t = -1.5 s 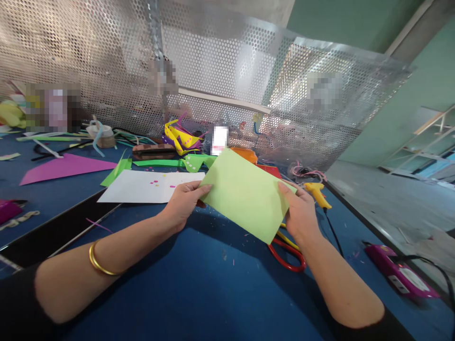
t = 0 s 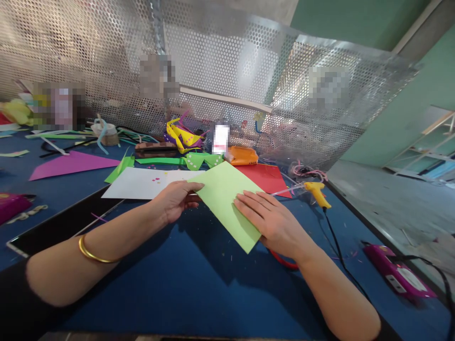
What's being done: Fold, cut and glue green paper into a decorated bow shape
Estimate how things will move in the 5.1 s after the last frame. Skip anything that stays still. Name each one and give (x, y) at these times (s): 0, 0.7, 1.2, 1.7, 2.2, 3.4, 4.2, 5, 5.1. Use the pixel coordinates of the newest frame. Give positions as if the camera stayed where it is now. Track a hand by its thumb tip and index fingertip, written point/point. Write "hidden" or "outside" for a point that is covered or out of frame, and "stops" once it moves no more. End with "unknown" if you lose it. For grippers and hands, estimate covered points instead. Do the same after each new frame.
light green paper sheet: (229, 202) (219, 255) (219, 251) (219, 260) (208, 243) (210, 244) (209, 273) (217, 269) (218, 269)
left hand: (206, 187)/(206, 185) (194, 219)/(193, 221) (195, 232)/(197, 227) (194, 216)/(194, 205) (191, 208)/(188, 207) (194, 214)/(191, 212) (186, 231)/(193, 220) (164, 263)/(185, 254) (163, 258)/(186, 248)
right hand: (253, 220)/(235, 203) (240, 269)/(218, 254) (250, 276)/(221, 253) (244, 278)/(221, 262) (257, 246)/(236, 228) (236, 270)/(232, 224) (244, 290)/(217, 268) (245, 274)/(225, 256) (248, 272)/(226, 254)

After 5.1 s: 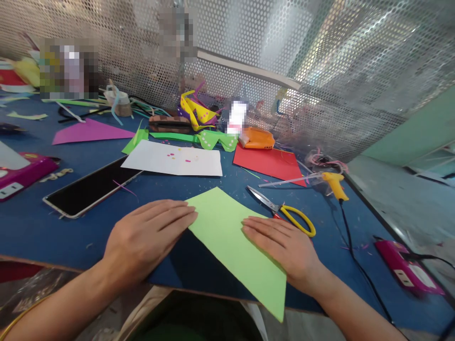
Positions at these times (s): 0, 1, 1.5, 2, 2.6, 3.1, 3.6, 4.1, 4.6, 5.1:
light green paper sheet: (233, 242) (239, 166) (238, 203) (233, 231) (235, 214) stops
left hand: (181, 227)/(203, 220) (217, 190)/(212, 194) (216, 201)/(212, 203) (205, 211)/(211, 208) (186, 218)/(192, 218) (189, 227)/(191, 230) (191, 218)/(188, 226) (193, 216)/(186, 224) (207, 217)/(204, 222) (207, 216)/(202, 223)
right hand: (261, 248)/(241, 230) (265, 204)/(254, 188) (271, 225)/(259, 216) (250, 249)/(232, 235) (246, 235)/(242, 234) (245, 231)/(260, 246) (245, 222)/(265, 233) (244, 224)/(250, 228) (245, 226)/(252, 231) (243, 226)/(249, 225)

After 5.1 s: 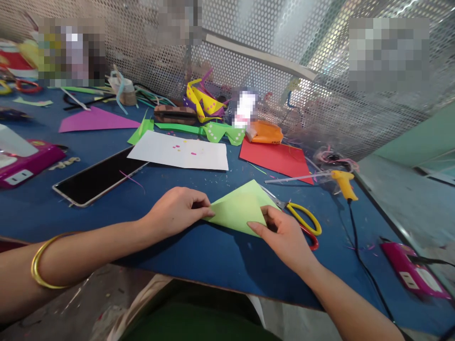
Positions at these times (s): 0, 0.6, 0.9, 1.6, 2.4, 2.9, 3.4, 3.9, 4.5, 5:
light green paper sheet: (242, 208) (241, 205) (241, 206) (240, 204) (237, 201) (235, 201) (236, 200) (237, 200) (244, 200) (242, 201)
left hand: (213, 210)/(208, 217) (213, 209)/(206, 216) (211, 206)/(206, 214) (208, 207)/(205, 212) (206, 208)/(202, 212) (205, 210)/(216, 207) (207, 217)/(221, 209) (229, 259)/(229, 212) (230, 261)/(229, 212) (207, 257)/(201, 208)
right hand: (249, 221)/(254, 221) (248, 202)/(261, 212) (246, 196)/(248, 201) (243, 194)/(246, 199) (238, 188)/(241, 192) (237, 190)/(242, 190) (236, 189)/(241, 188) (242, 199)/(243, 189) (235, 245)/(243, 214) (237, 246)/(245, 216)

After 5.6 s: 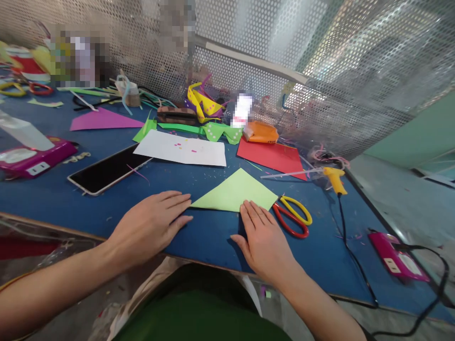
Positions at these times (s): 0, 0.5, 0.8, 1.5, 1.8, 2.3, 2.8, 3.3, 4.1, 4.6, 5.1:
light green paper sheet: (237, 193) (237, 187) (240, 186) (252, 156) (246, 150) (241, 140) (243, 145) (244, 149) (244, 147) (244, 143) (255, 183)
left hand: (193, 224)/(193, 202) (200, 202)/(195, 203) (203, 193)/(200, 197) (233, 182)/(233, 183) (232, 178)/(232, 175) (229, 171)/(228, 167) (224, 159)/(227, 161) (221, 159)/(224, 159) (220, 159)/(225, 158) (223, 158)/(227, 161) (233, 176)/(228, 179)
right hand: (233, 234)/(240, 206) (247, 218)/(258, 193) (255, 201)/(256, 194) (279, 171)/(269, 165) (279, 165)/(277, 153) (267, 171)/(264, 171) (266, 172)/(267, 174) (265, 172)/(265, 175) (265, 172)/(264, 176) (270, 171)/(265, 175) (296, 157)/(297, 150)

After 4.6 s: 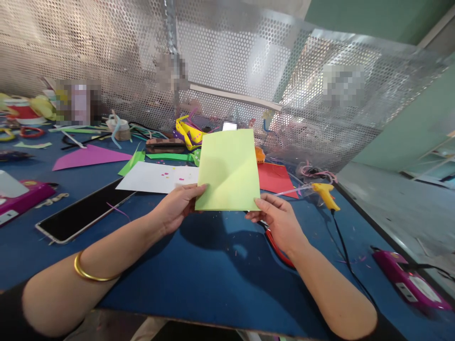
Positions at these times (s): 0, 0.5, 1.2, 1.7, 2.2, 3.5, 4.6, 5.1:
light green paper sheet: (228, 172) (243, 212) (235, 205) (228, 224) (213, 257) (206, 235) (210, 230) (210, 230)
left hand: (210, 188)/(214, 190) (219, 207)/(215, 210) (214, 198)/(213, 196) (208, 203)/(208, 199) (190, 231)/(194, 215) (212, 246)/(194, 264) (214, 228)/(204, 238) (213, 227)/(204, 236)
right hand: (256, 200)/(252, 203) (279, 182)/(282, 174) (271, 188)/(268, 186) (276, 227)/(255, 210) (256, 262)/(240, 251) (253, 253)/(251, 262) (262, 256)/(261, 249) (263, 255)/(259, 247)

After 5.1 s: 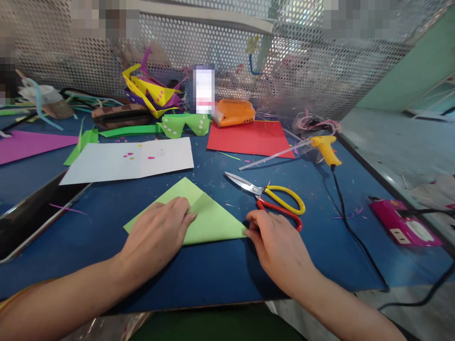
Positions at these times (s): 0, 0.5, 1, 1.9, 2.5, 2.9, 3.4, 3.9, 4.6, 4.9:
light green paper sheet: (188, 215) (188, 214) (188, 215) (183, 217) (182, 215) (182, 214) (183, 215) (182, 211) (181, 201) (182, 200)
left hand: (191, 212)/(182, 222) (192, 210)/(182, 222) (192, 210)/(183, 219) (217, 284)/(228, 223) (214, 285)/(227, 223) (214, 280)/(222, 217) (214, 284)/(217, 212) (207, 236)/(214, 204) (211, 241)/(229, 213) (217, 255)/(228, 212)
right hand: (251, 229)/(247, 222) (252, 229)/(248, 223) (251, 227)/(248, 226) (250, 228)/(248, 225) (254, 231)/(254, 231) (255, 227)/(255, 235) (258, 229)/(257, 237) (254, 223)/(253, 230) (246, 208)/(248, 218) (252, 205)/(252, 214)

